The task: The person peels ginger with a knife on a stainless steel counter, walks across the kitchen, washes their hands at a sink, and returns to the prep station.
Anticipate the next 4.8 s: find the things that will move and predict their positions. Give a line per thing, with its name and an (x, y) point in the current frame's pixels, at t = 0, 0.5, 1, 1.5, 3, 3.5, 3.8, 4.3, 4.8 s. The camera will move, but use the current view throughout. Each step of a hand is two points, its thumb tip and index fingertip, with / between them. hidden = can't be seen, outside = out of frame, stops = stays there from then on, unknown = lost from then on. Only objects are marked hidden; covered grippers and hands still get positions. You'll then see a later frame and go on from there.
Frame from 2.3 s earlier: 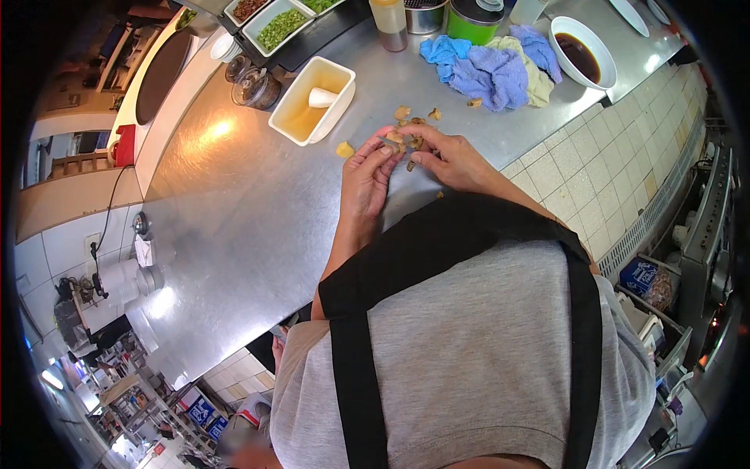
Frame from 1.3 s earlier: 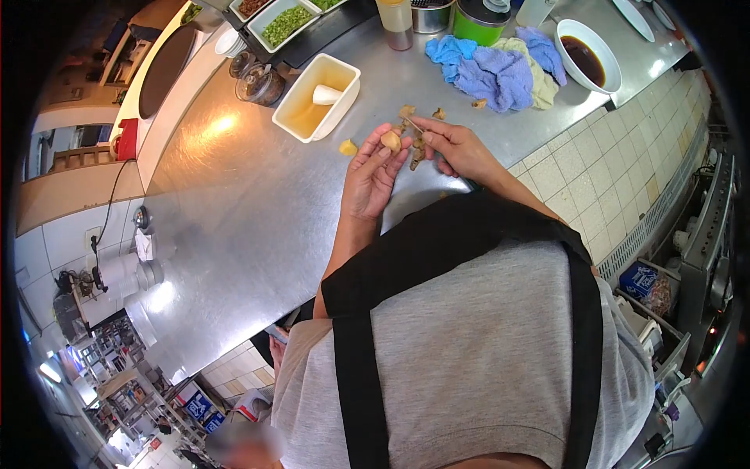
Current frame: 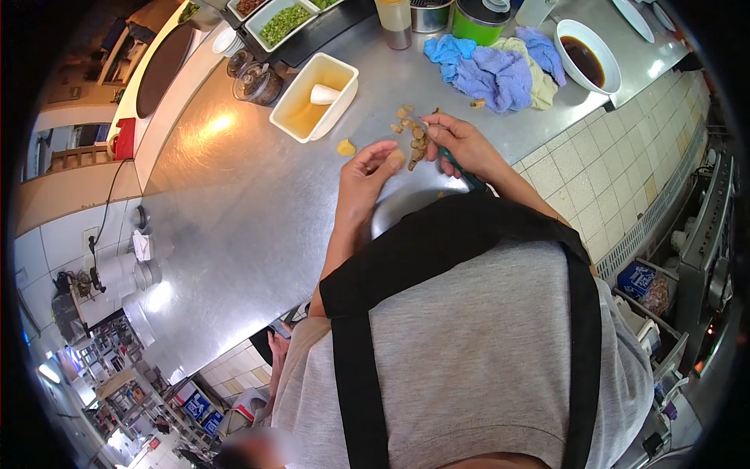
green-handled paring knife: (444, 152) (452, 107) (491, 118) (507, 100) (435, 119) (457, 181) (462, 181) (422, 153) (436, 181)
tan peeled ginger piece: (397, 156) (350, 151) stops
pile of ginger peels: (414, 136) (414, 136) (439, 140) (443, 141) (428, 160) (431, 193) (429, 203) (427, 198) (437, 217)
left hand: (394, 161)/(394, 147) (412, 150)/(390, 119) (447, 162)/(422, 120) (448, 144)/(419, 108) (436, 219)/(459, 213) (431, 200)/(461, 192) (431, 206)/(458, 192) (427, 211)/(451, 195) (419, 207)/(449, 194)
right hand: (431, 132)/(420, 123) (455, 113)/(445, 97) (507, 137)/(493, 117) (515, 109)/(504, 93) (459, 126)/(439, 121) (480, 200)/(467, 184) (480, 201)/(463, 189) (433, 159)/(408, 165) (450, 196)/(426, 208)

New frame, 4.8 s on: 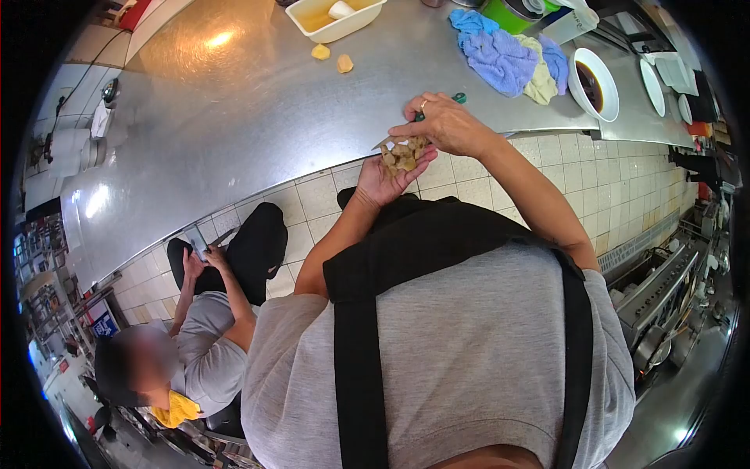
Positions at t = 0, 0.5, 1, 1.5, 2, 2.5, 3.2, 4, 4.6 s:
green-handled paring knife: (414, 121) (467, 96) (417, 149) (457, 70) (446, 63) (446, 63) hidden hidden hidden
tan peeled ginger piece: (345, 63) (345, 63) (345, 63) (345, 63) (339, 64) (582, 207) hidden hidden hidden
yellow peeled ginger piece: (320, 52) (320, 52) (320, 52) (320, 52) (471, 117) (580, 206) hidden hidden hidden
pile of ginger peels: (402, 155) (403, 155) (393, 165) (358, 192) (297, 167) (480, 99) (644, 167) (690, 178) (704, 188)
left hand: (387, 140)/(421, 137) (387, 140)/(421, 141) (380, 149)/(405, 144) (348, 176)/(379, 165) (277, 155)/(300, 126) (500, 76)/(521, 81) (653, 163)/(653, 172) (694, 177)/(695, 183) (706, 187)/(706, 191)
right hand: (425, 133)/(398, 134) (481, 111)/(468, 94) (438, 163)/(417, 152) (404, 60)/(394, 49) (345, 77)/(335, 69) (594, 204)/(585, 196) (640, 229)/(636, 232) (656, 235)/(654, 236) (665, 234)/(663, 235)

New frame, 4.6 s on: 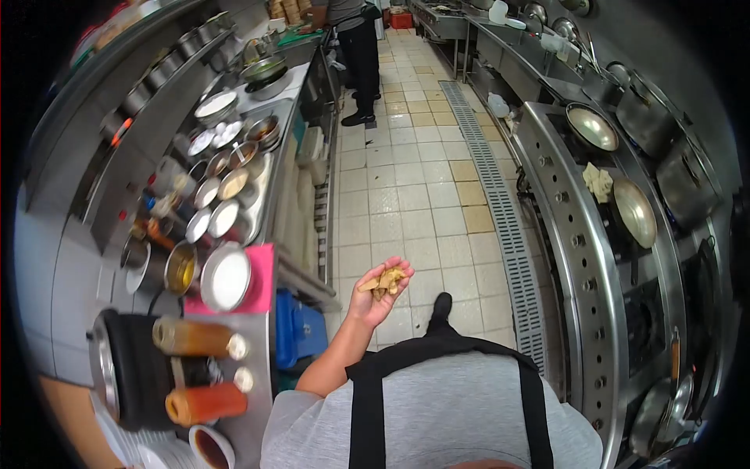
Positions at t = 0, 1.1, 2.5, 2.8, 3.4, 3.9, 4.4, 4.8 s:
pile of ginger peels: (386, 281) (426, 57) (385, 31) (352, 39) hidden hidden hidden hidden
left hand: (380, 269)/(395, 260) (423, 53)/(430, 53) (380, 31)/(383, 29) (348, 37)/(349, 37) (398, 47)/(401, 48) (468, 26)/(470, 29) (523, 29)/(524, 31) (542, 46)/(545, 46)
right hand: (500, 359)/(501, 363) (499, 145)/(501, 150) (454, 45)/(455, 46) (447, 45)/(449, 46) (448, 39)/(450, 42) (481, 44)/(482, 45) (508, 32)/(505, 33) (517, 35)/(518, 36)

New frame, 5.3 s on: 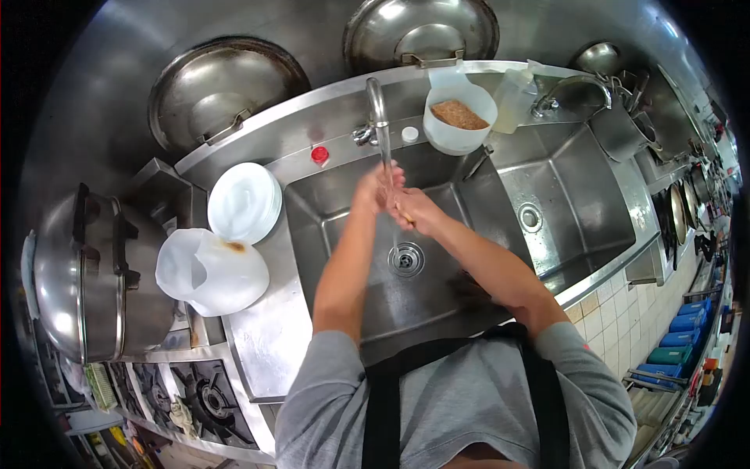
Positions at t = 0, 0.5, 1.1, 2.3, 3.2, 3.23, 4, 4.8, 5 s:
chrome faucet handle: (363, 135) (363, 135) (363, 135) (396, 139) (721, 316) (721, 316) hidden hidden hidden
left hand: (374, 157)/(390, 163) (376, 199)/(388, 194) (397, 206)/(398, 207) (363, 154)/(351, 133) (649, 359)/(648, 356) (653, 356)/(653, 354) (701, 330)/(701, 331) (711, 281)/(709, 281) (696, 277)/(695, 272)
right hand: (390, 194)/(389, 204) (379, 209)/(376, 205) (387, 216)/(384, 221) (583, 218)/(582, 210) (644, 358)/(637, 360) (648, 356)/(642, 357) (701, 333)/(698, 334) (694, 327)/(693, 327) (676, 345)/(675, 345)

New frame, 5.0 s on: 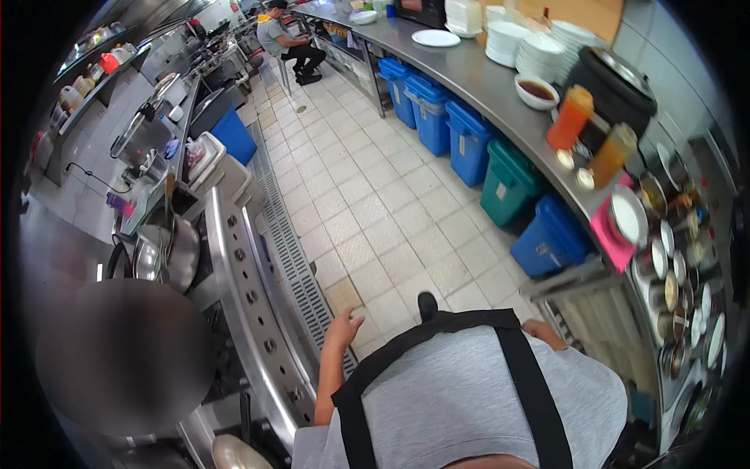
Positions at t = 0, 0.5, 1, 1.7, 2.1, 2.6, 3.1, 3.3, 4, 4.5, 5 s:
green-handled paring knife: hidden hidden hidden (347, 14) (347, 14) (338, 14) (352, 17) (342, 18) outside outside hidden
tan peeled ginger piece: hidden hidden hidden (281, 68) (286, 48) (303, 26) (330, 10) stops
yellow peeled ginger piece: hidden hidden hidden (277, 69) (285, 48) (302, 26) (328, 10) stops
left hand: (363, 328)/(349, 317) (326, 227)/(318, 225) (316, 97)/(319, 101) (276, 66)/(282, 64) (288, 45)/(290, 45) (306, 24)/(307, 25) (332, 9)/(334, 9) stops
right hand: (520, 339)/(518, 338) (399, 167)/(400, 168) (385, 110)/(386, 110) (290, 48)/(289, 47) (324, 24)/(325, 23) (341, 16)/(343, 14) (344, 21)/(351, 17) (337, 20)/(344, 16) outside outside outside

